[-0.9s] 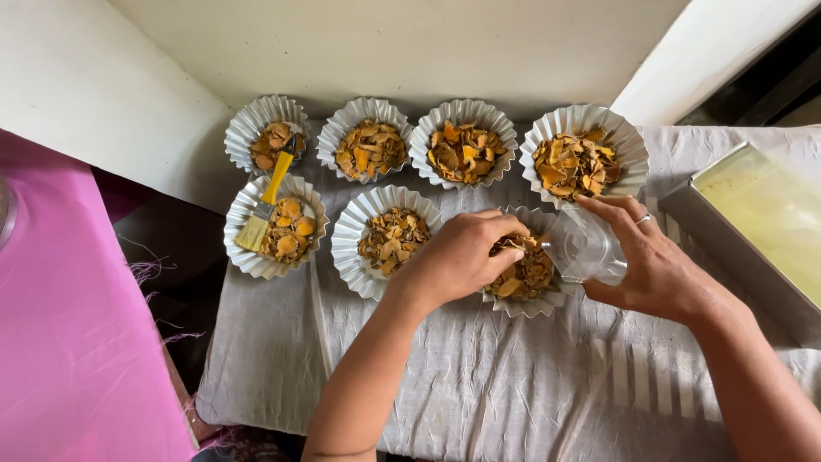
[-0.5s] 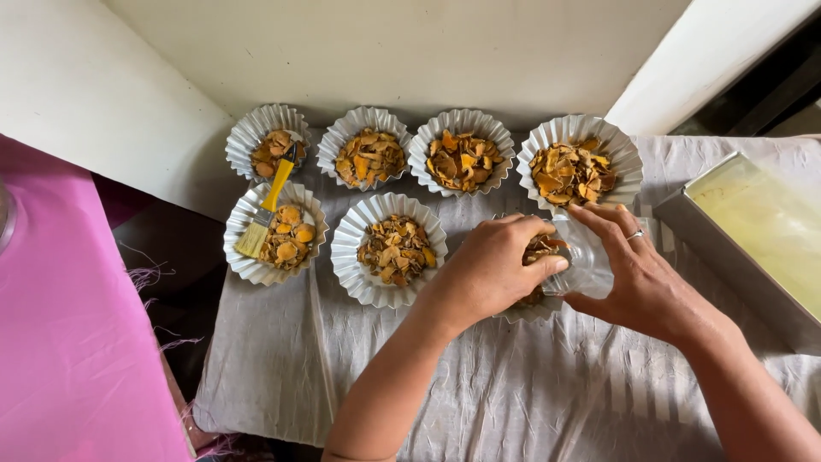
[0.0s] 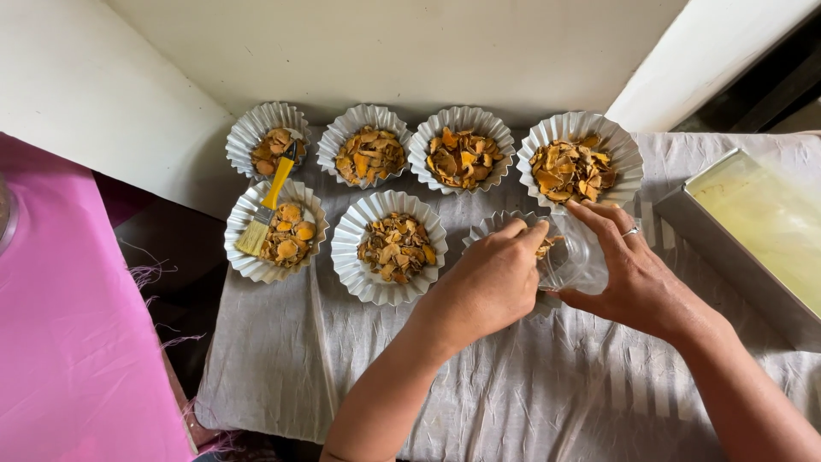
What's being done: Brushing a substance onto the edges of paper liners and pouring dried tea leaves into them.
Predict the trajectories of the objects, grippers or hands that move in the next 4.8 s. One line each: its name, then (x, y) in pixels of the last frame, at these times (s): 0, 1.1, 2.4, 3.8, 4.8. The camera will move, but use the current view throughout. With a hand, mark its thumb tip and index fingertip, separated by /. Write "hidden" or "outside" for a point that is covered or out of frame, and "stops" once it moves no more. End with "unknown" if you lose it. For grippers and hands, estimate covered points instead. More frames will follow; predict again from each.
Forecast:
clear plastic jar: (576, 257) (605, 242) (595, 249) (579, 259) (688, 226)
left hand: (529, 269)/(546, 225) (512, 274)/(530, 242) (519, 279)/(532, 247) (567, 263)/(550, 239) (508, 269)/(528, 237)
right hand: (558, 301)/(569, 205) (589, 288)/(599, 191) (586, 295)/(583, 206) (561, 306)/(573, 210) (635, 279)/(683, 172)

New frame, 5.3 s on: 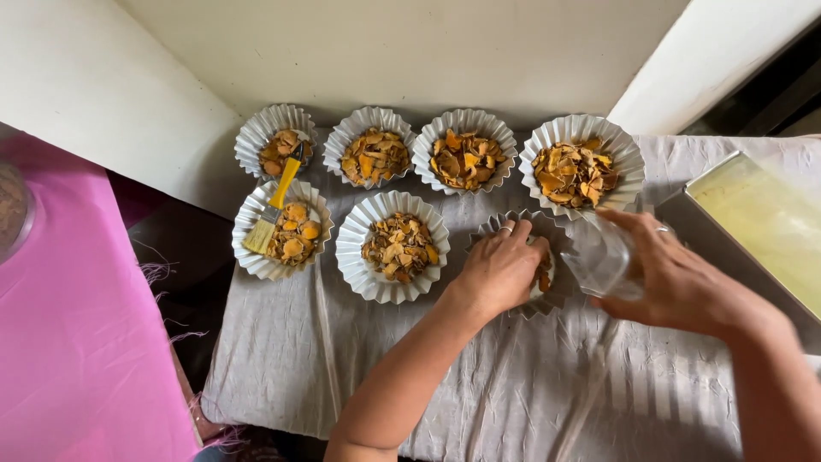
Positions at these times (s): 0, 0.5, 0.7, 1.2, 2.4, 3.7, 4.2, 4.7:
clear plastic jar: (603, 258) (584, 248) (588, 245) (578, 255) (592, 253) (572, 265) (577, 259) (636, 235)
handful of dried orange-brown slices: hidden hidden hidden hidden hidden (542, 256) (572, 258) hidden
left hand: (519, 275)/(535, 257) (525, 258)/(531, 258) (529, 262)/(528, 265) (554, 263)/(559, 249) (506, 284)/(519, 269) (560, 269)/(556, 250) (567, 252)/(562, 261) (501, 271)/(532, 242)
right hand: (598, 310)/(600, 222) (569, 304)/(589, 200) (571, 297)/(597, 204) (562, 306)/(582, 215) (579, 306)/(594, 215) (551, 315)/(572, 220) (556, 313)/(581, 218) (608, 290)/(633, 183)

